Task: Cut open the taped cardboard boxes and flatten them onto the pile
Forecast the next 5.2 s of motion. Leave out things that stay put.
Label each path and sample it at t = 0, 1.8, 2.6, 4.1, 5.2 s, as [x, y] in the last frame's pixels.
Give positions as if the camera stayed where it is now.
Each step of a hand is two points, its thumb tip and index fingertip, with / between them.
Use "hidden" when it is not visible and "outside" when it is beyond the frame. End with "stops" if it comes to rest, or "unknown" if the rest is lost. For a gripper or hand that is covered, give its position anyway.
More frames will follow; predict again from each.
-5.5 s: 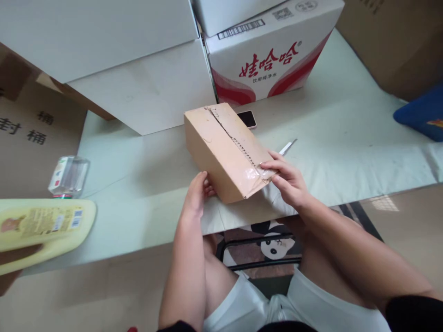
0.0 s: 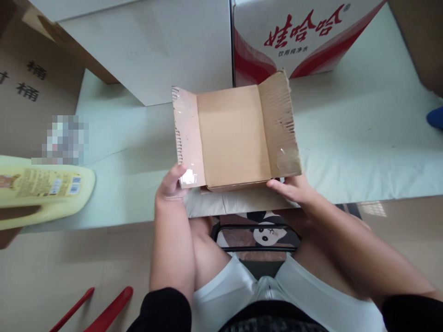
small taped cardboard box: [235, 136] [232, 157] [214, 135] outside [382, 18]
right hand: [265, 182]/[263, 165] [296, 162]/[273, 164] [290, 146]/[293, 139] [394, 58]/[404, 45] [216, 95]/[205, 86]

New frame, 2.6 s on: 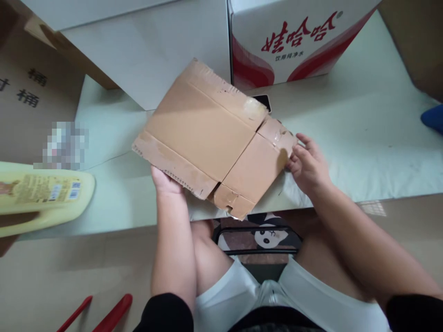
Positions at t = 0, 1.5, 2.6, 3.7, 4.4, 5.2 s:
small taped cardboard box: [215, 138] outside [377, 18] stops
small taped cardboard box: [87, 63] [87, 63] [87, 63] [69, 65] [163, 181] [238, 155]
left hand: [149, 148]/[165, 131] [161, 143]/[169, 141] [118, 158]/[130, 150] [106, 162]/[110, 162] [87, 182]/[100, 172] [192, 147]/[187, 136]
right hand: [290, 147]/[292, 141] [387, 62]/[396, 49] [215, 100]/[205, 90] [80, 70]/[91, 69] [223, 164]/[219, 154] [288, 164]/[276, 159]

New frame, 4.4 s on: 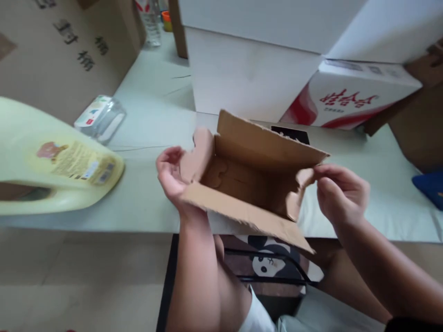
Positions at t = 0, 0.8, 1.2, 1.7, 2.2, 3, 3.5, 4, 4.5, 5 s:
small taped cardboard box: [248, 180] [312, 173] [308, 176] [302, 140] [322, 166] [304, 179] [292, 179] [291, 180] [295, 177] [323, 170]
white utility knife: [331, 174] [331, 174] [331, 174] [331, 174] [331, 174] [331, 174] [320, 176] [362, 191] outside [417, 245]
left hand: [165, 162]/[175, 155] [277, 155]/[271, 144] [268, 154]/[274, 148] [265, 155]/[259, 158] [298, 174]/[287, 204] [285, 170]/[273, 149] [275, 167]/[268, 152] [274, 163]/[271, 151] [277, 159]/[274, 150] [331, 219]/[339, 197]
right hand: [314, 176]/[309, 167] [359, 190]/[345, 183] [358, 194]/[342, 173] [336, 204]/[331, 176] [385, 197]/[359, 180] [358, 198]/[336, 188] [324, 190]/[314, 184] [363, 196]/[348, 179] outside/[408, 247] [413, 250]/[362, 227]

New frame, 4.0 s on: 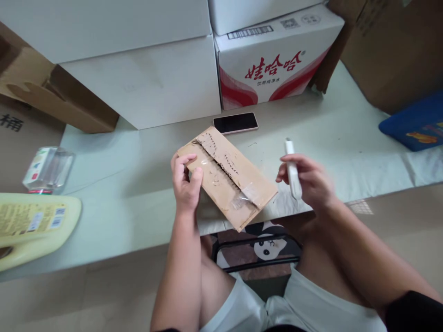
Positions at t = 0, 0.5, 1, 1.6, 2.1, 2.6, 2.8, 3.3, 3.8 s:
small taped cardboard box: [226, 179] [227, 175] [230, 169] [232, 169] [232, 171] [231, 171] [232, 170] [233, 171] [236, 169]
white utility knife: [293, 171] [316, 248] [298, 230] [294, 236] [296, 242] [296, 242] [298, 242] [305, 246] [311, 248]
left hand: [200, 169]/[194, 158] [198, 166]/[195, 157] [239, 217]/[242, 194] [259, 220]/[259, 200] [259, 220]/[259, 200] [260, 219]/[261, 197] [261, 218]/[260, 199] [261, 220]/[260, 202] [260, 220]/[259, 203]
right hand: [294, 176]/[279, 162] [316, 262]/[283, 238] [291, 238]/[264, 219] [275, 224]/[263, 216] [277, 222]/[261, 214] [275, 219]/[259, 210] [279, 220]/[262, 215] [280, 219]/[265, 213] [283, 218]/[269, 213]

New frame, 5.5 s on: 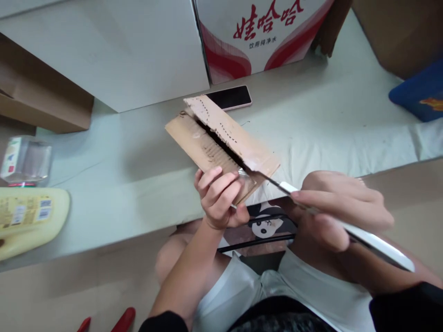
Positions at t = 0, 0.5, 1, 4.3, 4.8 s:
small taped cardboard box: [221, 148] [210, 138] [195, 137] [216, 150] [208, 161]
white utility knife: hidden [281, 145] [274, 139] hidden [268, 153]
left hand: [243, 204]/[245, 184] [214, 194]/[216, 170] [189, 182]/[184, 171] [169, 161]/[170, 164] [148, 153]/[166, 152]

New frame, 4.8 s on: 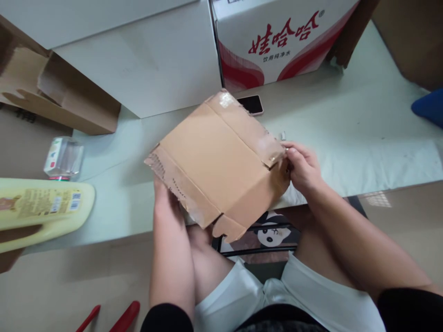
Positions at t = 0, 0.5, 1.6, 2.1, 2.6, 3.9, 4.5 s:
small taped cardboard box: [218, 166] [213, 149] hidden outside [351, 40] stops
small taped cardboard box: [61, 92] [61, 92] [61, 92] [61, 92] [61, 92] hidden [209, 167]
left hand: [165, 156]/[180, 155] [152, 158]/[168, 151] [129, 163]/[145, 160] [132, 161]/[147, 159] [129, 164]/[146, 160] [107, 195]/[113, 188] [72, 198]/[79, 188]
right hand: [286, 149]/[275, 154] [276, 153]/[267, 150] unknown

